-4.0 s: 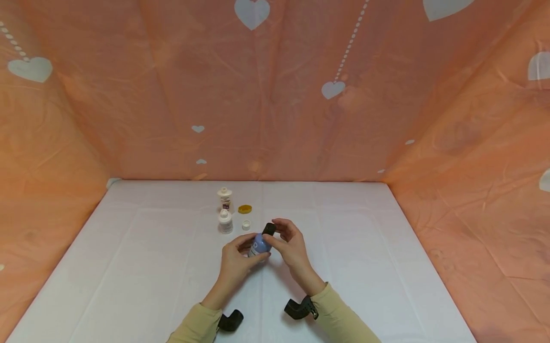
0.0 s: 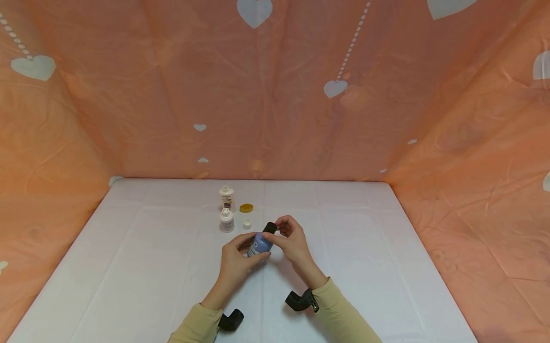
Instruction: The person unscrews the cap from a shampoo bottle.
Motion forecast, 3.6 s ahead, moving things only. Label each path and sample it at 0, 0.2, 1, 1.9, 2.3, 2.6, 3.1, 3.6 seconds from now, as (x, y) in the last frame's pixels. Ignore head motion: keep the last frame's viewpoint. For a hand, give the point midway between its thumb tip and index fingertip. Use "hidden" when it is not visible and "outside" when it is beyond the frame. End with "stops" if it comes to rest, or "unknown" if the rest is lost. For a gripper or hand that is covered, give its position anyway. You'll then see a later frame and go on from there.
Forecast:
blue shampoo bottle: (259, 245) (259, 245) (259, 245) (256, 245) (249, 245) (242, 245) (229, 241) (223, 243)
black bottle cap: (270, 228) (270, 228) (271, 226) (280, 221) (279, 224) (279, 225) (265, 232) (254, 240)
left hand: (260, 244) (260, 244) (259, 245) (256, 246) (248, 246) (240, 247) (227, 244) (221, 243)
right hand: (266, 230) (266, 231) (267, 226) (276, 216) (276, 219) (273, 220) (261, 227) (250, 240)

